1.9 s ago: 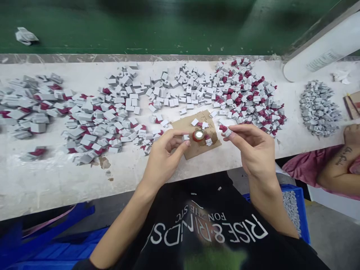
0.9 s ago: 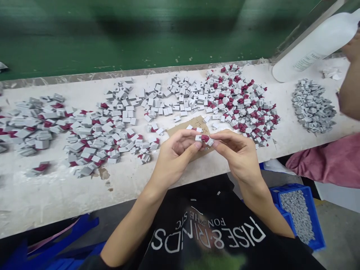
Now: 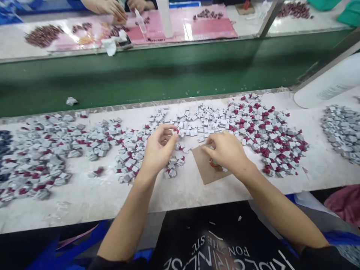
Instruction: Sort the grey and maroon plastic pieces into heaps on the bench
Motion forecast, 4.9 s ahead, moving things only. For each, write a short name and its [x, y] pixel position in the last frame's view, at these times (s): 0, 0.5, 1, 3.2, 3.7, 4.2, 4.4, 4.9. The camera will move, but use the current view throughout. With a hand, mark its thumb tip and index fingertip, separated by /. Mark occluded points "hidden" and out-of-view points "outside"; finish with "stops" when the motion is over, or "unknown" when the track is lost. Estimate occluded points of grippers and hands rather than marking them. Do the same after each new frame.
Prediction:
maroon and grey plastic piece: [177, 132] [172, 82] [166, 82] hidden hidden hidden hidden hidden
small grey plastic piece: [174, 133] [168, 106] [163, 84] hidden hidden hidden hidden hidden
maroon and grey plastic piece: hidden hidden [234, 124] [245, 120] [249, 124] [245, 143] [235, 155] [222, 160]
left hand: [180, 135]/[176, 128] [173, 90]/[169, 83] [202, 102]/[198, 101] unknown
right hand: [206, 146]/[208, 148] [216, 138]/[211, 137] [230, 132]/[235, 129] [232, 130]/[235, 122] [241, 133]/[234, 132] [237, 152]/[237, 150] [238, 160]/[235, 159] [225, 163]/[221, 164]

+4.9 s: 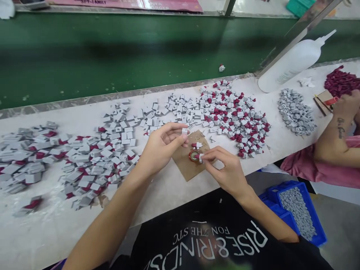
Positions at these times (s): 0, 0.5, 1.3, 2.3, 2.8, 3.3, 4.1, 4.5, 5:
maroon and grey plastic piece: [200, 157] [201, 156] [227, 125] [157, 78] [136, 74] [110, 69] stops
small grey plastic piece: [184, 131] [187, 129] [217, 123] hidden hidden outside stops
maroon and grey plastic piece: [222, 68] [222, 68] [222, 68] [222, 68] [174, 89] [203, 139] [201, 155] stops
small grey plastic piece: hidden hidden hidden hidden hidden hidden [184, 140] [181, 151] [176, 152]
left hand: [192, 134]/[188, 128] [195, 132]/[189, 127] [216, 133]/[209, 128] [156, 86]/[154, 85] [151, 81]/[148, 76] [169, 98]/[173, 97] [188, 140]/[179, 139] [189, 151]/[183, 148] [188, 152]/[176, 150]
right hand: [204, 158]/[200, 160] [205, 158]/[200, 160] [222, 131]/[223, 129] [187, 79]/[185, 78] [172, 82]/[170, 78] [208, 136]/[208, 130] [205, 157]/[207, 155] [206, 158]/[204, 160] [206, 158]/[202, 160]

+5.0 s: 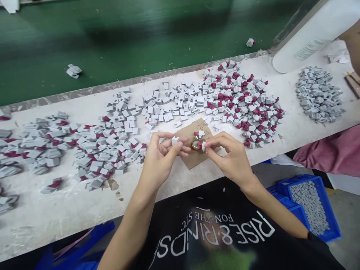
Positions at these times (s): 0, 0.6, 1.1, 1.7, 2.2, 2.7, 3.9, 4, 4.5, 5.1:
maroon and grey plastic piece: [203, 146] [219, 117] [215, 116] [199, 101] [157, 53] [97, 55] stops
small grey plastic piece: [175, 140] [200, 122] [203, 120] [192, 105] [154, 87] [94, 57] stops
maroon and grey plastic piece: [250, 43] [250, 43] [250, 43] [250, 43] [223, 60] [198, 75] [202, 144] stops
small grey plastic piece: hidden hidden hidden hidden hidden hidden hidden hidden [175, 122] [182, 130]
left hand: [188, 141]/[176, 138] [207, 128]/[203, 127] [209, 126]/[203, 127] [199, 112]/[196, 112] [156, 60]/[154, 57] [201, 86]/[197, 88] [167, 123]/[170, 117] [169, 123]/[171, 119] [179, 121]/[179, 120] [189, 135]/[182, 127]
right hand: [207, 147]/[202, 149] [215, 128]/[217, 123] [211, 127]/[210, 126] [197, 109]/[195, 106] [200, 53]/[196, 53] [197, 99]/[198, 89] [205, 144]/[205, 146] [205, 145]/[204, 146] stops

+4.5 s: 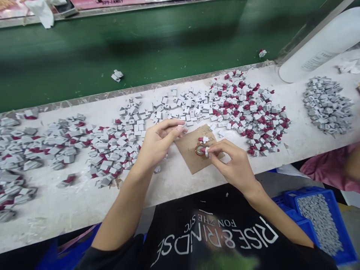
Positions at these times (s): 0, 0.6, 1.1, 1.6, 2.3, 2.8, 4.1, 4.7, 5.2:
maroon and grey plastic piece: [206, 151] [206, 151] [221, 129] [217, 130] [184, 84] [160, 65] [123, 68] stops
small grey plastic piece: [181, 127] [187, 136] [207, 128] [208, 130] hidden hidden [121, 70] stops
maroon and grey plastic piece: [262, 53] [262, 53] [262, 53] [262, 53] [262, 53] [204, 41] [222, 148] [206, 152] [207, 150]
left hand: [185, 127]/[186, 125] [194, 140]/[188, 132] [215, 131]/[212, 127] [218, 132]/[213, 129] [186, 86]/[185, 84] [168, 66]/[158, 59] unknown
right hand: [210, 152]/[207, 155] [210, 152]/[206, 154] [223, 130]/[223, 125] [219, 131]/[218, 128] [215, 75]/[212, 69] [205, 65]/[203, 63] [211, 155]/[209, 152] [209, 153]/[206, 154] [210, 152]/[207, 155]

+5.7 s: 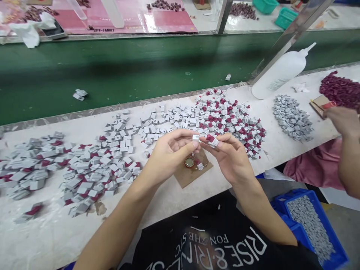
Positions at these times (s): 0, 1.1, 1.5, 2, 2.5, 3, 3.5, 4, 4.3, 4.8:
maroon and grey plastic piece: [213, 140] [208, 138] [205, 140] [203, 140] [176, 114] [145, 84] [118, 84] stops
small grey plastic piece: [195, 138] [196, 136] [197, 139] [197, 139] [172, 115] [145, 102] [115, 87] stops
maroon and grey plastic piece: [228, 77] [228, 77] [228, 77] [228, 77] [228, 77] [176, 81] [171, 94] [199, 154] [195, 163] [192, 162]
left hand: [203, 141]/[198, 137] [203, 140]/[200, 137] [205, 143]/[201, 140] [204, 146]/[201, 142] [181, 122]/[177, 116] [146, 87]/[143, 85] [173, 99]/[173, 98] [173, 144]/[172, 140] [174, 145]/[174, 145] [178, 149]/[180, 146]
right hand: [216, 141]/[218, 142] [212, 140]/[214, 140] [207, 142]/[209, 142] [202, 144]/[205, 145] [178, 118]/[183, 119] [177, 88]/[176, 87] [171, 104]/[169, 96] [204, 156]/[203, 156] [200, 164]/[198, 166] [199, 164]/[195, 166]

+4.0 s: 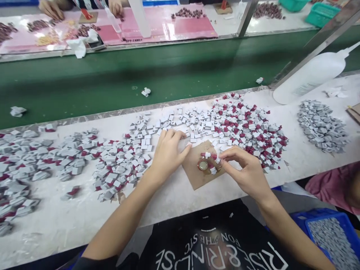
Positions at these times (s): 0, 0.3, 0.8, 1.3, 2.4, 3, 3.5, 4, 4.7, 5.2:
maroon and grey plastic piece: [217, 158] [212, 166] [209, 166] [208, 167] [226, 143] [224, 143] [195, 107] [178, 87] [159, 91] [159, 91]
small grey plastic piece: hidden hidden [192, 147] [182, 141] [218, 141] [218, 142] hidden hidden [156, 94] [156, 94]
maroon and grey plastic piece: [259, 80] [259, 80] [259, 80] [259, 80] [259, 80] [259, 80] [259, 80] [194, 83] [206, 152] [210, 169]
left hand: [188, 145]/[188, 141] [189, 146]/[189, 146] [194, 150]/[196, 148] [185, 145]/[186, 139] [222, 145]/[218, 140] [220, 148]/[218, 144] [197, 110]/[197, 106] [179, 90]/[177, 84] [207, 152]/[207, 151] [179, 143]/[183, 141]
right hand: [220, 160]/[218, 160] [215, 167]/[213, 169] [213, 167]/[209, 169] [211, 168]/[208, 171] [225, 144]/[228, 142] [221, 147]/[220, 145] [214, 107]/[213, 105] [193, 93]/[190, 89] [211, 156]/[208, 151] [212, 169]/[208, 169]

